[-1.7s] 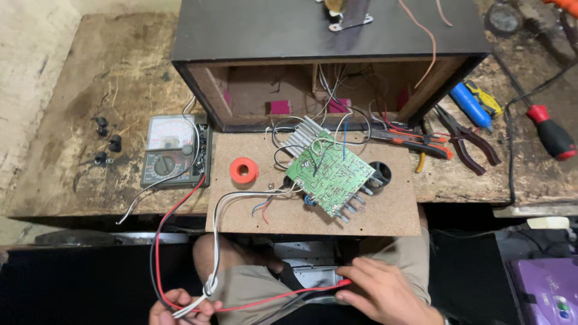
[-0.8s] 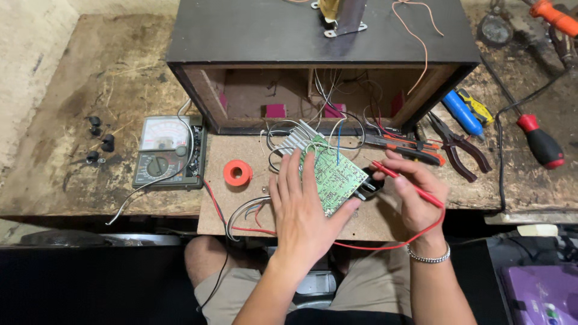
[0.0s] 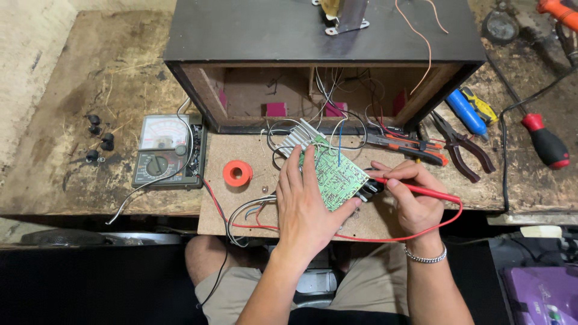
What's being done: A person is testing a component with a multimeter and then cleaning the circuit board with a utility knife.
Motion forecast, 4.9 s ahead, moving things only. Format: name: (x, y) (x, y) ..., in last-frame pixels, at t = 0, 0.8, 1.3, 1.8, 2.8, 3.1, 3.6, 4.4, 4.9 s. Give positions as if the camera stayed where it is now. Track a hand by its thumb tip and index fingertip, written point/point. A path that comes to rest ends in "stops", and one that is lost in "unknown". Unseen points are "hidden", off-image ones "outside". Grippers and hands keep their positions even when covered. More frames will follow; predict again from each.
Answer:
red multimeter probe with lead: (420, 190) (422, 188) (419, 185) (418, 185) (416, 194) (417, 197) (415, 200) (413, 202) (411, 206)
left hand: (358, 201)/(310, 148) (356, 201)/(303, 141) stops
right hand: (389, 178)/(388, 180) (391, 177)/(390, 179) (389, 176)/(391, 177) (388, 176)/(392, 179) (386, 184)/(386, 183) (386, 185)/(384, 184) (384, 186)/(384, 186) (380, 185)/(381, 185) (378, 187)/(378, 186)

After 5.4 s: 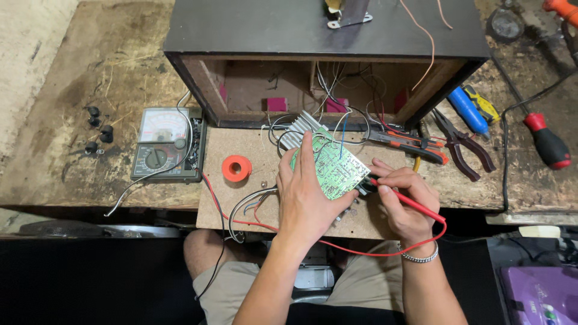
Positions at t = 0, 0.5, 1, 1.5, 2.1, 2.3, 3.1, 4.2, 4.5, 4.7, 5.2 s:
red multimeter probe with lead: (409, 201) (413, 198) (360, 218) (360, 218) hidden hidden hidden hidden hidden hidden hidden
orange and black utility knife: (409, 146) (409, 146) (409, 146) (413, 142) (436, 188) (447, 192) (438, 195) (437, 209) (434, 209) (430, 214) (427, 215)
left hand: (354, 197)/(305, 134) (355, 197)/(306, 133) (356, 194)/(306, 135) (361, 191)/(303, 134) (358, 198)/(297, 139) (358, 198)/(295, 140) (357, 199)/(295, 139) (358, 200)/(301, 141) stops
right hand: (379, 182)/(380, 182) (386, 177)/(385, 178) (441, 171)/(430, 165) (424, 162)/(428, 138) (399, 180)/(387, 168) (390, 176)/(386, 168) (387, 178)/(383, 173) (388, 186)/(385, 182) (383, 190)/(380, 188) (384, 193)/(381, 192) (381, 196)/(379, 196)

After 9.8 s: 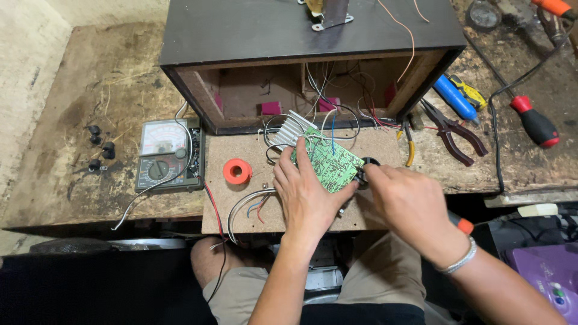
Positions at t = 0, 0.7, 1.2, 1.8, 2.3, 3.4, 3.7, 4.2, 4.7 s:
orange and black utility knife: (424, 200) (451, 177) (447, 171) (450, 182) (446, 191) (432, 112) (425, 103) (427, 106) (457, 96)
right hand: (378, 185)/(376, 184) (380, 167)/(377, 171) (379, 167)/(375, 168) (381, 172)/(373, 167) (377, 175)/(373, 171) (377, 157)/(372, 156) (367, 155)/(376, 157) (368, 156)/(375, 158) (439, 101)/(473, 77)

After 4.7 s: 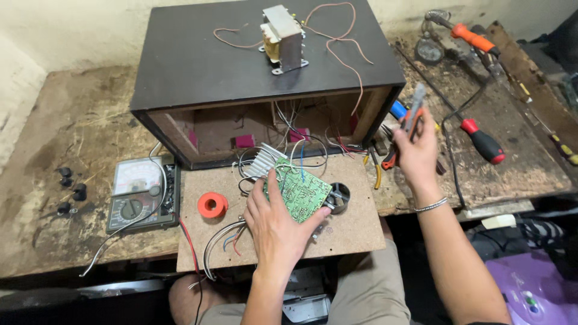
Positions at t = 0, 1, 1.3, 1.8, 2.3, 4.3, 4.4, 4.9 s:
orange and black utility knife: (408, 125) (389, 147) stops
yellow brush with red tip: (555, 140) (409, 149) (340, 182) (340, 191) (332, 182) hidden hidden hidden
left hand: (328, 208)/(271, 171) (322, 214)/(271, 173) (321, 215)/(271, 175) (318, 217)/(272, 175) (322, 213)/(274, 174) (246, 317)/(230, 311) (211, 322)/(192, 316) (189, 300)/(188, 293)
right hand: (395, 129)/(421, 107) (380, 178)/(393, 147) (318, 191)/(328, 187) (324, 198)/(321, 197) (325, 194)/(327, 187) unknown

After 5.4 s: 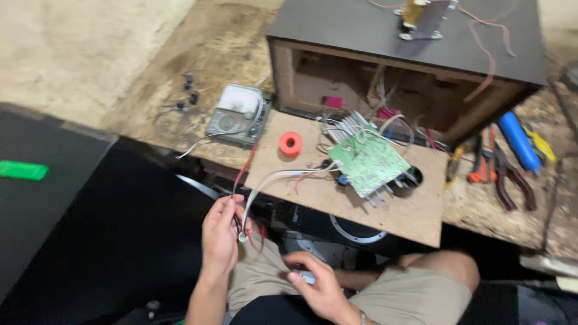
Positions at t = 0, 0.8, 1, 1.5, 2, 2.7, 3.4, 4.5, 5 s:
red multimeter probe with lead: hidden hidden hidden hidden hidden (319, 293) (359, 181) (372, 184) (370, 183)
black multimeter probe with lead: hidden hidden hidden hidden hidden hidden (432, 176) (433, 204) (433, 205)
knotted white and black wire bundle: (243, 234) (296, 227) (318, 215) (295, 213) stops
left hand: (232, 202)/(241, 201) (293, 213)/(283, 210) (274, 206)/(276, 206) (246, 208)/(249, 193) (234, 197)/(249, 179) (328, 292)/(334, 273) (377, 180)/(371, 164) (392, 178)/(392, 172) (388, 179)/(388, 172)
right hand: (290, 276)/(287, 263) (305, 227)/(298, 217) (314, 223)/(311, 218) (320, 260)/(326, 226) (363, 269)/(363, 265) (446, 218)/(431, 198) (428, 178)/(433, 167) (417, 182)/(417, 179) (419, 183)/(419, 179)

